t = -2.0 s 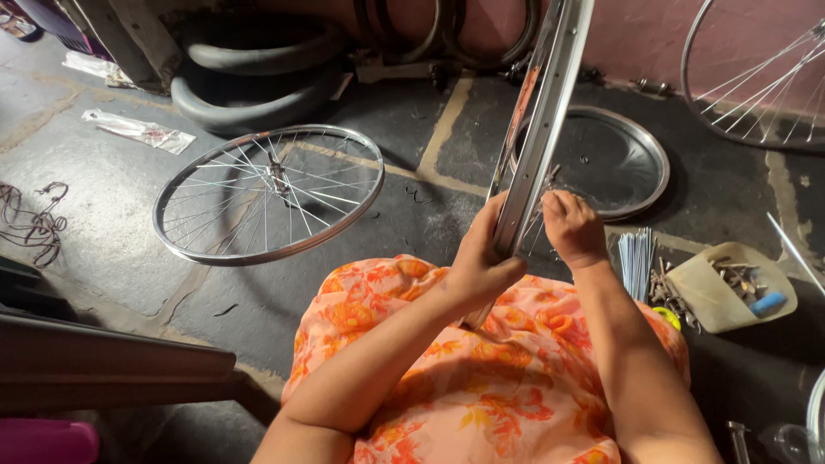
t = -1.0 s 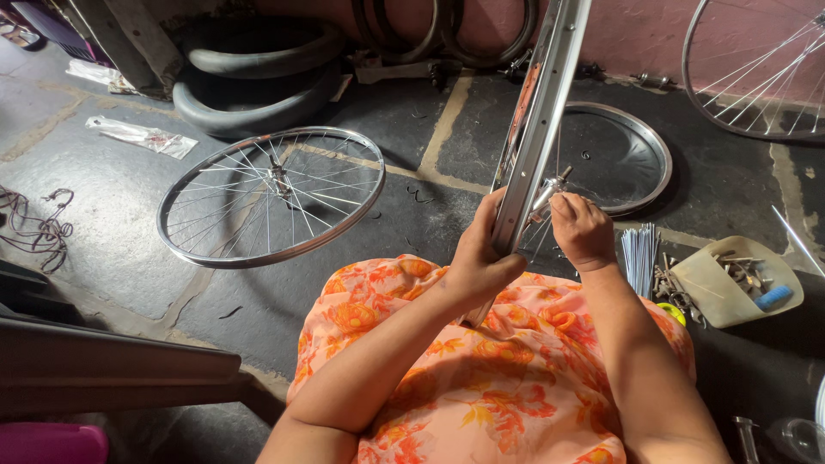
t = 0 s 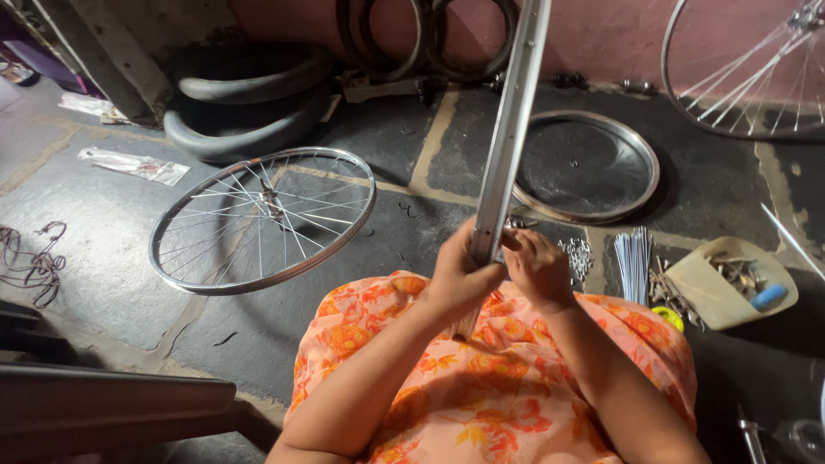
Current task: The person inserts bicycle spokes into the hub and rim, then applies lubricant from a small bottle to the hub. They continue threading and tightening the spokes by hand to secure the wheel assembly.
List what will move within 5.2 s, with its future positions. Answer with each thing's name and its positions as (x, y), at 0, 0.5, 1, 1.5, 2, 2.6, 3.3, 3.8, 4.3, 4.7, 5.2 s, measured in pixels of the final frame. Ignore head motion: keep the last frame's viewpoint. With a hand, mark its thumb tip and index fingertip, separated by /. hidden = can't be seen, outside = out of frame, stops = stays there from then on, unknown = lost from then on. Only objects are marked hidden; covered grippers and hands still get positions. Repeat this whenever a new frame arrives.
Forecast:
partly laced silver bicycle wheel: (505, 152) (463, 202) (463, 191) (492, 160) (500, 147) (507, 135) (503, 136) (508, 134) (507, 141) (505, 154) (497, 143)
left hand: (499, 265)/(504, 228) (462, 277)/(473, 241) (466, 271)/(470, 241) (489, 257)/(497, 226) (496, 250)/(498, 231) (499, 249)/(502, 231) (498, 248)/(499, 230) (510, 245)/(503, 240) (508, 247)/(503, 237) (508, 253)/(502, 246) (502, 254)/(492, 242)
right hand: (508, 244)/(513, 232) (589, 272)/(588, 267) (573, 289)/(567, 286) (561, 204)/(564, 201) (485, 234)/(468, 225) (482, 228)/(466, 212) (484, 225)/(466, 215) (477, 233)/(480, 224) (484, 240)/(484, 236) (464, 234)/(480, 224) (476, 232)/(483, 225)

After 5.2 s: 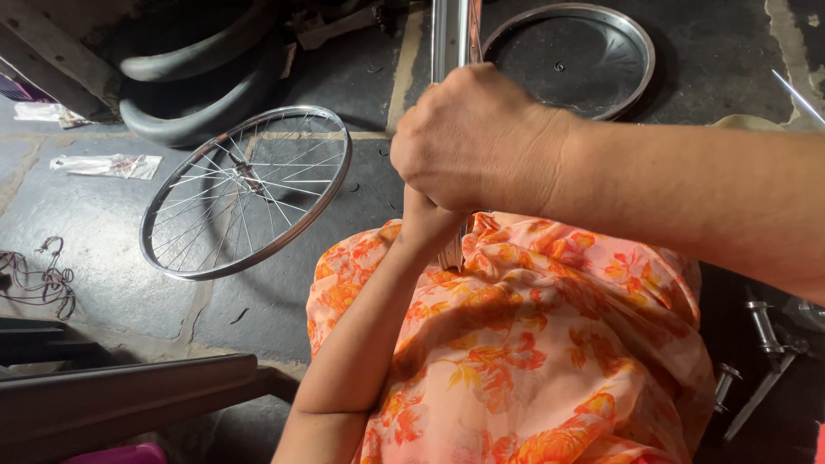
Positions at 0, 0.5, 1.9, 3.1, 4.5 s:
partly laced silver bicycle wheel: (452, 58) (451, 86) (453, 50) (450, 78) (452, 85)
left hand: (479, 181)/(468, 170) (472, 153)/(466, 128) (461, 64)/(432, 18) (473, 156)/(459, 140) (471, 176)/(463, 140)
right hand: (438, 162)/(444, 153) (485, 135)/(508, 137) (475, 161)/(484, 161) (493, 126)/(490, 117) (469, 140)/(471, 125)

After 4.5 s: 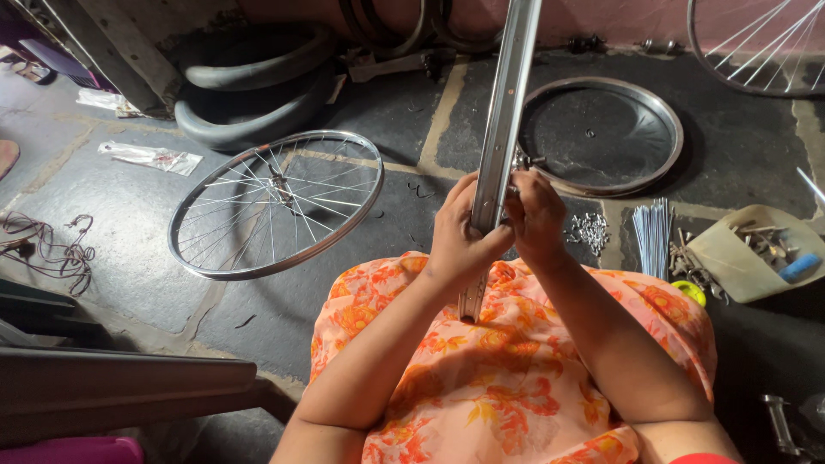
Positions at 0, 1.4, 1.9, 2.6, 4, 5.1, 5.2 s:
partly laced silver bicycle wheel: (500, 139) (480, 143) (492, 129) (499, 122) stops
left hand: (505, 224)/(503, 190) (483, 234)/(491, 189) (497, 216)/(502, 195) (502, 214)/(497, 195) (509, 219)/(503, 196) (508, 225)/(498, 206) (508, 226)/(497, 207)
right hand: (504, 190)/(508, 177) (584, 238)/(582, 230) (531, 194)/(539, 192) (477, 216)/(474, 206) (485, 210)/(482, 208) (495, 216)/(504, 217) (495, 219)/(501, 218)

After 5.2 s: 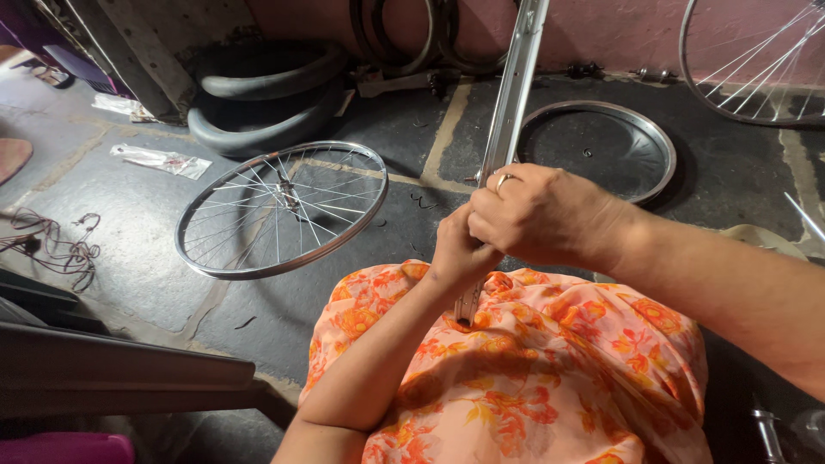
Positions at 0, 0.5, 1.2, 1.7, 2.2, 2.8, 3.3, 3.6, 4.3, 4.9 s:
partly laced silver bicycle wheel: (504, 139) (500, 141) (501, 141) (497, 140) (485, 161) (485, 129) (506, 130) (515, 131) (514, 147) (519, 150)
left hand: (506, 235)/(496, 216) (509, 231)/(496, 221) (507, 230)/(494, 217) (502, 229)/(494, 215) (483, 238)/(493, 216) (483, 157)/(467, 122) (507, 206)/(499, 190) (524, 195)/(516, 174) (526, 218)/(507, 211) (513, 250)/(518, 207)
right hand: (494, 225)/(500, 224) (485, 225)/(481, 223) (490, 223)/(490, 220) (480, 223)/(492, 219) (501, 189)/(514, 200) (506, 194)/(512, 200) (526, 214)/(526, 204) (551, 209)/(543, 203) (509, 211)/(507, 199) (515, 212)/(528, 200)

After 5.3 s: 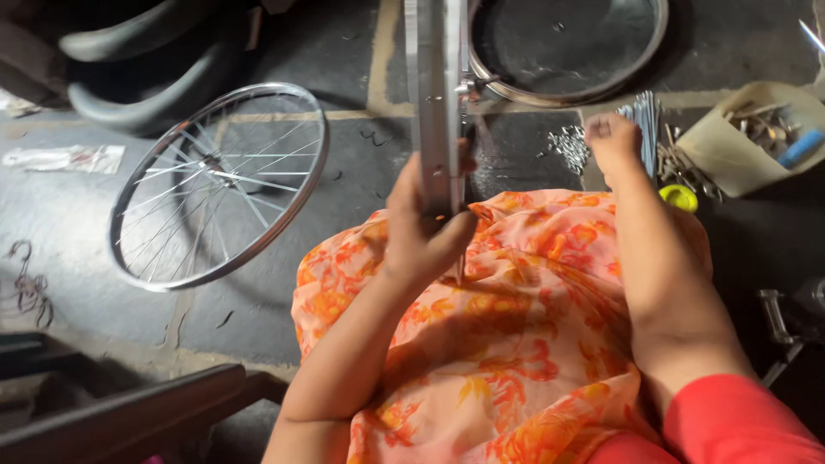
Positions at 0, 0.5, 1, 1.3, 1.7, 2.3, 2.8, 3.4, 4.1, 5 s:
partly laced silver bicycle wheel: (440, 103) (416, 98) (439, 63) (443, 62) (447, 47) (453, 40) (453, 39) (444, 43) (425, 50) (417, 36)
left hand: (467, 210)/(457, 146) (446, 216)/(439, 151) (462, 186)/(460, 140) (466, 174)/(457, 123) (470, 172)/(456, 124) (480, 169)/(471, 151) (483, 170)/(467, 150) (477, 172)/(462, 149) (457, 185)/(445, 173) (429, 102)/(411, 47)
right hand: (580, 130)/(580, 120) (577, 178)/(581, 172) (549, 137)/(550, 135) (496, 132)/(486, 126) (447, 156)/(417, 150) (450, 175)/(442, 173) (449, 170)/(449, 165) (448, 169)/(458, 167) (431, 168)/(436, 165) (486, 101)/(492, 99)

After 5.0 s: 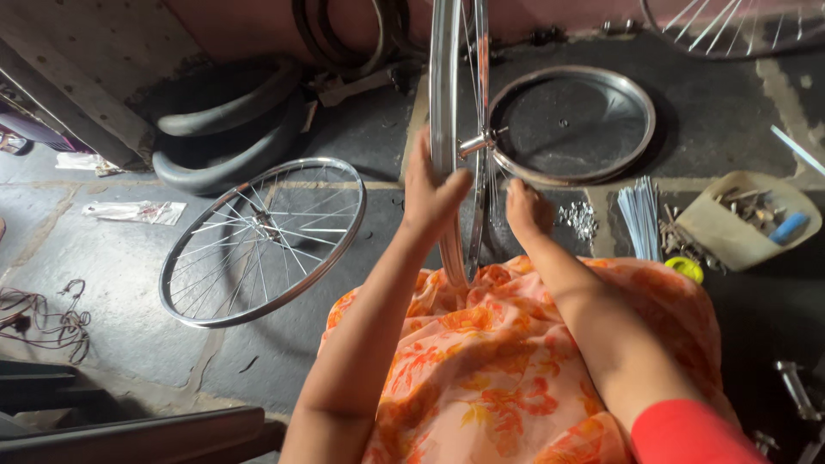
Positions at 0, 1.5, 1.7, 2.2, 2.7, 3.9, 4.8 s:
partly laced silver bicycle wheel: (454, 129) (461, 154) (468, 151) (470, 153) (464, 183) (482, 156) (483, 133)
left hand: (461, 178)/(448, 136) (493, 231)/(480, 213) (495, 233)/(481, 212) (491, 247)/(473, 211) (479, 272)/(480, 242) (495, 252)/(491, 231) (511, 238)/(497, 215)
right hand: (505, 181)/(510, 180) (489, 177)/(484, 186) (489, 177)/(488, 188) (488, 187)/(483, 195) (566, 191)/(566, 190) (544, 208)/(544, 202) (483, 233)/(483, 233)

